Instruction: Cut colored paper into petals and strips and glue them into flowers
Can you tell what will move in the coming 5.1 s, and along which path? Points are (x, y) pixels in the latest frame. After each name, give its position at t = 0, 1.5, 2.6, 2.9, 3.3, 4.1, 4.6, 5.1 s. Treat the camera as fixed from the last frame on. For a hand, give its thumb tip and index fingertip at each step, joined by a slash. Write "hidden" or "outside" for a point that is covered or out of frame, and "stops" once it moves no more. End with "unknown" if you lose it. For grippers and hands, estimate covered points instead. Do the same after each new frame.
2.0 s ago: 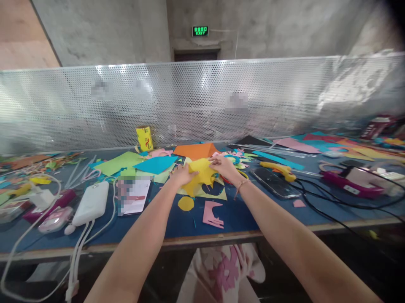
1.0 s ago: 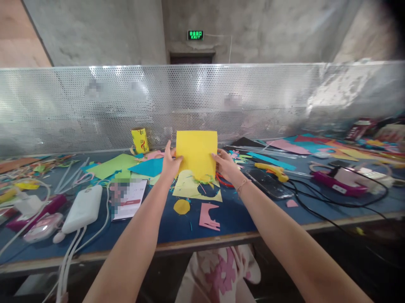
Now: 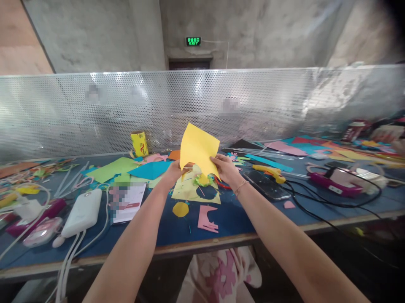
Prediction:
bright yellow paper sheet: (199, 151) (178, 169) (161, 146) (158, 140) (157, 139) (166, 139) (164, 142) (164, 139)
scissors with red and yellow handles: (221, 183) (217, 170) (213, 162) (205, 169) (201, 171) stops
right hand: (211, 158)/(211, 156) (215, 173)/(220, 177) (208, 157)/(207, 164) (198, 166)/(201, 171) (193, 173)/(198, 176) stops

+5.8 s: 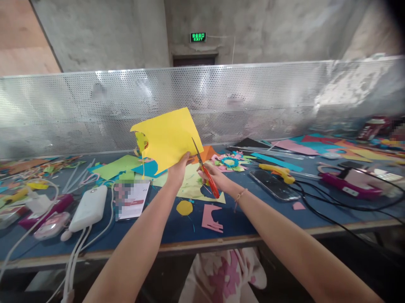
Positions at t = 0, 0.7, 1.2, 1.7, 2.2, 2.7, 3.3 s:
bright yellow paper sheet: (168, 139) (170, 139) (170, 140) (143, 150) (146, 146) (148, 147) (150, 146)
scissors with red and yellow handles: (204, 169) (204, 169) (203, 169) (201, 193) stops
blue and pink paper flower: (230, 162) (230, 162) (230, 162) (230, 162) (228, 161) (230, 158) (240, 155)
left hand: (189, 152)/(188, 148) (191, 152)/(187, 151) (189, 153)/(185, 150) (166, 154)/(161, 152) (170, 152)/(165, 150) (171, 153)/(167, 150) (173, 153)/(170, 151)
right hand: (195, 173)/(200, 173) (195, 174)/(200, 173) (195, 173)/(199, 173) (202, 188)/(210, 190) (229, 171)/(226, 157) (231, 162)/(229, 158) (238, 155)/(240, 155)

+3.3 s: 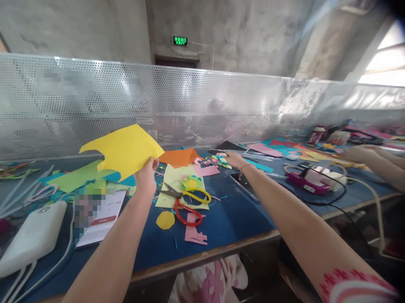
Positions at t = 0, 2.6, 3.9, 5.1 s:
bright yellow paper sheet: (124, 151) (133, 141) (136, 144) (166, 173)
scissors with red and yellow handles: (184, 200) (203, 162) (210, 160) (230, 153)
left hand: (153, 158)/(149, 155) (153, 155)/(146, 153) (153, 158)/(150, 155) (173, 173)/(174, 174)
right hand: (219, 158)/(221, 158) (201, 159)/(200, 165) (210, 152)/(204, 161) (234, 145)/(227, 155)

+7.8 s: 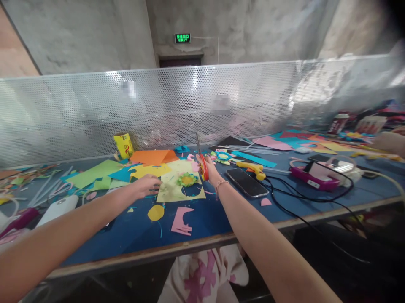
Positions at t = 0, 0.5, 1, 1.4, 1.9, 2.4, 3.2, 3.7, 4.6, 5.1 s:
orange paper sheet: (154, 157) (154, 157) (153, 157) (151, 148) (133, 161) (125, 168) stops
pale yellow paper sheet: (178, 182) (178, 182) (178, 182) (178, 182) (178, 182) (181, 181) (175, 171) (143, 134) (185, 103) (181, 177)
green and yellow paper flower: (187, 180) (187, 180) (187, 180) (187, 180) (187, 180) (187, 180) (173, 182) (160, 184) (151, 191) (151, 191)
left hand: (165, 184)/(160, 180) (164, 165)/(157, 159) (160, 164)/(157, 164) (133, 138)/(134, 141) (126, 153)/(123, 156) (168, 204)/(171, 194) (163, 163)/(174, 164) (116, 91)/(119, 93) (167, 81)/(174, 67) (159, 204)/(172, 191)
right hand: (196, 155)/(202, 160) (197, 154)/(202, 159) (197, 154)/(202, 159) (198, 154)/(203, 160) (198, 154)/(202, 160) (197, 155)/(202, 160) (193, 161)/(203, 161) (191, 165)/(202, 163) (204, 148)/(197, 159) (196, 160)/(196, 159)

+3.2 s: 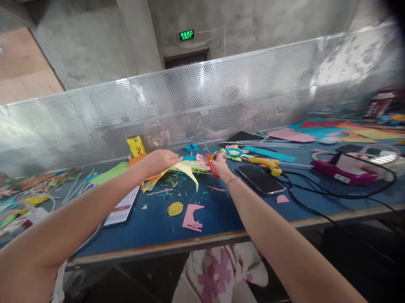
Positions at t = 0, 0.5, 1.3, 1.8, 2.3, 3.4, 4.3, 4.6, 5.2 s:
scissors with red and yellow handles: (211, 162) (207, 163) (211, 158) (216, 156) (217, 152) (203, 160) (201, 174) stops
pale yellow paper sheet: (185, 169) (152, 135) (191, 102) (190, 175) (194, 168) (157, 150) (162, 158) stops
green and yellow paper flower: (182, 180) (170, 182) (160, 190) stops
left hand: (172, 162)/(183, 162) (125, 98)/(128, 99) (171, 82)/(177, 68) (169, 201)/(181, 189) (178, 160)/(173, 158) (146, 153)/(146, 151) stops
right hand: (201, 159)/(212, 158) (200, 163)/(211, 160) (212, 145)/(205, 156) (204, 158)/(205, 156) (201, 158)/(198, 151) (195, 155)/(199, 160) (199, 183)/(200, 173) (200, 184)/(203, 175) (200, 186)/(203, 177)

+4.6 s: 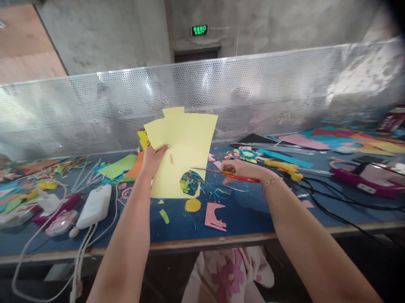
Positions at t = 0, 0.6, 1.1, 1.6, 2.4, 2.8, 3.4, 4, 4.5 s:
scissors with red and yellow handles: (225, 174) (224, 176) (221, 176) (222, 176) (222, 176) (254, 143) (248, 144) (241, 151) (250, 150)
pale yellow paper sheet: (180, 151) (182, 152) (184, 153) (184, 152) (183, 152) (184, 131) (198, 145) (217, 160) (218, 146)
left hand: (169, 146)/(167, 143) (170, 147)/(168, 144) (173, 148)/(171, 146) (172, 147)/(170, 144) (170, 146)/(168, 145) (166, 130)/(167, 130) (220, 138)/(220, 140) (223, 140)/(232, 131) (203, 162)/(203, 161)
right hand: (223, 183)/(224, 174) (223, 185)/(224, 176) (220, 185)/(221, 178) (221, 185)/(223, 178) (222, 185)/(225, 177) (245, 145)/(252, 142) (240, 146)/(246, 142) (234, 151)/(242, 145) (235, 151)/(239, 152)

